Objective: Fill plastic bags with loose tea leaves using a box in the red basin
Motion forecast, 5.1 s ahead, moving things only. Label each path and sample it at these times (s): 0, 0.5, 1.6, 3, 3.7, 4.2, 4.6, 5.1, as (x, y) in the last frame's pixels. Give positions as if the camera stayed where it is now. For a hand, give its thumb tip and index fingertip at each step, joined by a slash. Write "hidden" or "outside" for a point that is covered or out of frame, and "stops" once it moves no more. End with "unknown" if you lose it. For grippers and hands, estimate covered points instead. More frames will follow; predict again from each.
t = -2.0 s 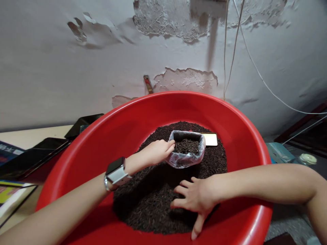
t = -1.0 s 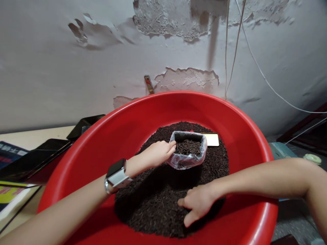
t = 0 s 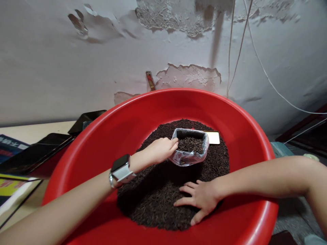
clear plastic liner bag: (189, 155) (188, 155) (197, 139) (187, 156) (190, 154) stops
left hand: (175, 146)/(173, 148) (176, 145)/(173, 148) (174, 150)/(176, 148) (178, 143)/(178, 134) (178, 142)/(178, 130) stops
right hand: (192, 233)/(172, 206) (193, 236)/(183, 209) (174, 168)/(168, 159) (191, 146)/(187, 140) (201, 223)/(198, 210) (212, 162)/(209, 146) (211, 204)/(208, 168) (191, 215)/(191, 192)

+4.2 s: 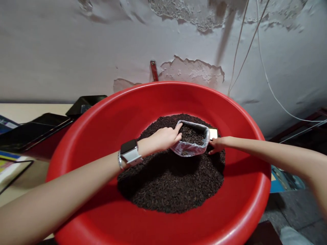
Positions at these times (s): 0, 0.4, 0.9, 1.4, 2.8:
left hand: (180, 135)/(181, 125) (181, 134)/(181, 125) (182, 135)/(182, 124) (182, 136)/(183, 126) outside/(240, 231)
right hand: (209, 156)/(207, 142) (207, 193)/(205, 162) (188, 202)/(188, 183) (188, 132)/(191, 123) (192, 212)/(167, 194)

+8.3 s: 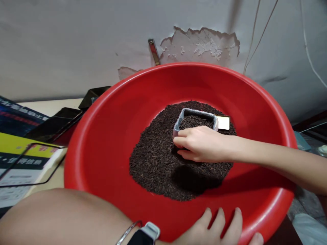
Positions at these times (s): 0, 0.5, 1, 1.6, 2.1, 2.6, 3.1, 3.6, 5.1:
clear plastic liner bag: (196, 121) (198, 136) (197, 129) (197, 131) (197, 131) (197, 131) (197, 131) (197, 125) (198, 108)
left hand: outside/(258, 236) (192, 113)/(189, 109) (183, 115)/(188, 125) (166, 92)/(155, 76) (169, 97)/(159, 81) (163, 91)/(154, 73) (169, 100)/(166, 101) (182, 111)/(181, 117) (177, 91)/(174, 98)
right hand: (180, 150)/(180, 148) (201, 116)/(207, 115) (202, 104)/(200, 99) (142, 148)/(155, 136) unknown

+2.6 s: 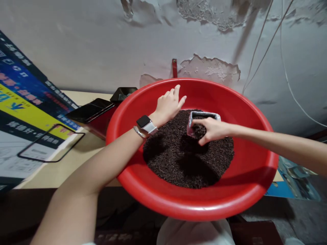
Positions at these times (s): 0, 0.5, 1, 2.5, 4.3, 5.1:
clear plastic liner bag: (197, 122) (197, 122) (204, 126) (209, 112) (207, 123) (214, 120)
left hand: (185, 97)/(179, 85) (185, 104)/(181, 105) (193, 115)/(192, 118) (193, 99)/(190, 103) (208, 105)/(206, 104) (211, 120)/(212, 122)
right hand: (199, 143)/(190, 129) (204, 105)/(209, 102) (212, 114)/(212, 116) (225, 98)/(224, 99) (207, 114)/(193, 113) (216, 106)/(216, 115)

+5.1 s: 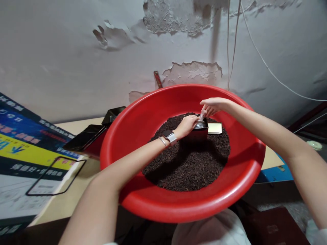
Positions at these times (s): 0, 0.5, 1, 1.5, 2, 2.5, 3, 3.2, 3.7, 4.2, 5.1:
red and black tea tin: (197, 135) (197, 135) (197, 135) (197, 135) (197, 135) (197, 135) (197, 135) (197, 135) (197, 135) (194, 133) outside
clear plastic liner bag: (201, 120) (204, 126) (195, 123) hidden hidden hidden hidden hidden hidden hidden hidden
black tin lid with gold inside: (215, 128) (214, 127) (206, 122) (193, 114) (194, 121) (195, 122) (194, 125) (195, 125) (195, 124) (191, 118) outside
left hand: (199, 121)/(201, 122) (202, 124)/(204, 127) (188, 110)/(189, 116) (175, 108)/(179, 113) (190, 115)/(187, 116) (194, 121)/(190, 114) (195, 136)/(197, 116) (194, 137)/(196, 115) (192, 138)/(196, 115) (190, 119)/(183, 100) (191, 114)/(187, 100)
right hand: (201, 106)/(203, 115) (203, 131)/(205, 131) unknown

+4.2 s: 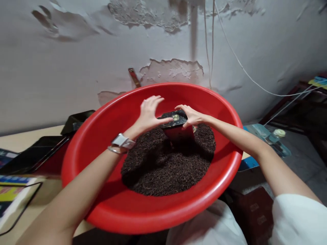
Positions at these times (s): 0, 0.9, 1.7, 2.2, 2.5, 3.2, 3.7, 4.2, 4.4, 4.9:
red and black tea tin: (179, 134) (297, 131) (255, 147) hidden hidden hidden hidden hidden hidden hidden
black tin lid with gold inside: (175, 119) (311, 114) (257, 140) hidden hidden hidden hidden hidden hidden hidden
red and black tea tin: (51, 163) (51, 163) (51, 163) (51, 163) (51, 163) (29, 184) (124, 123) (180, 138) stops
black tin lid with gold inside: (36, 154) (36, 154) (36, 154) (36, 154) (20, 161) outside (108, 97) (178, 117) (175, 122) (174, 124)
left hand: (173, 120)/(165, 100) (174, 115)/(169, 100) (187, 137)/(188, 129) (184, 120)/(186, 110) outside outside/(11, 185) (102, 124)/(109, 121) (168, 129)/(173, 127) (169, 136)/(172, 136) (175, 136)/(172, 136)
right hand: (183, 127)/(176, 109) (299, 124)/outside (256, 143)/(263, 144) (226, 100)/(224, 95) (134, 156)/(135, 156) (27, 168)/(29, 167) (130, 121)/(131, 116) (182, 129)/(179, 128) (183, 135)/(182, 135) (179, 126)/(176, 118)

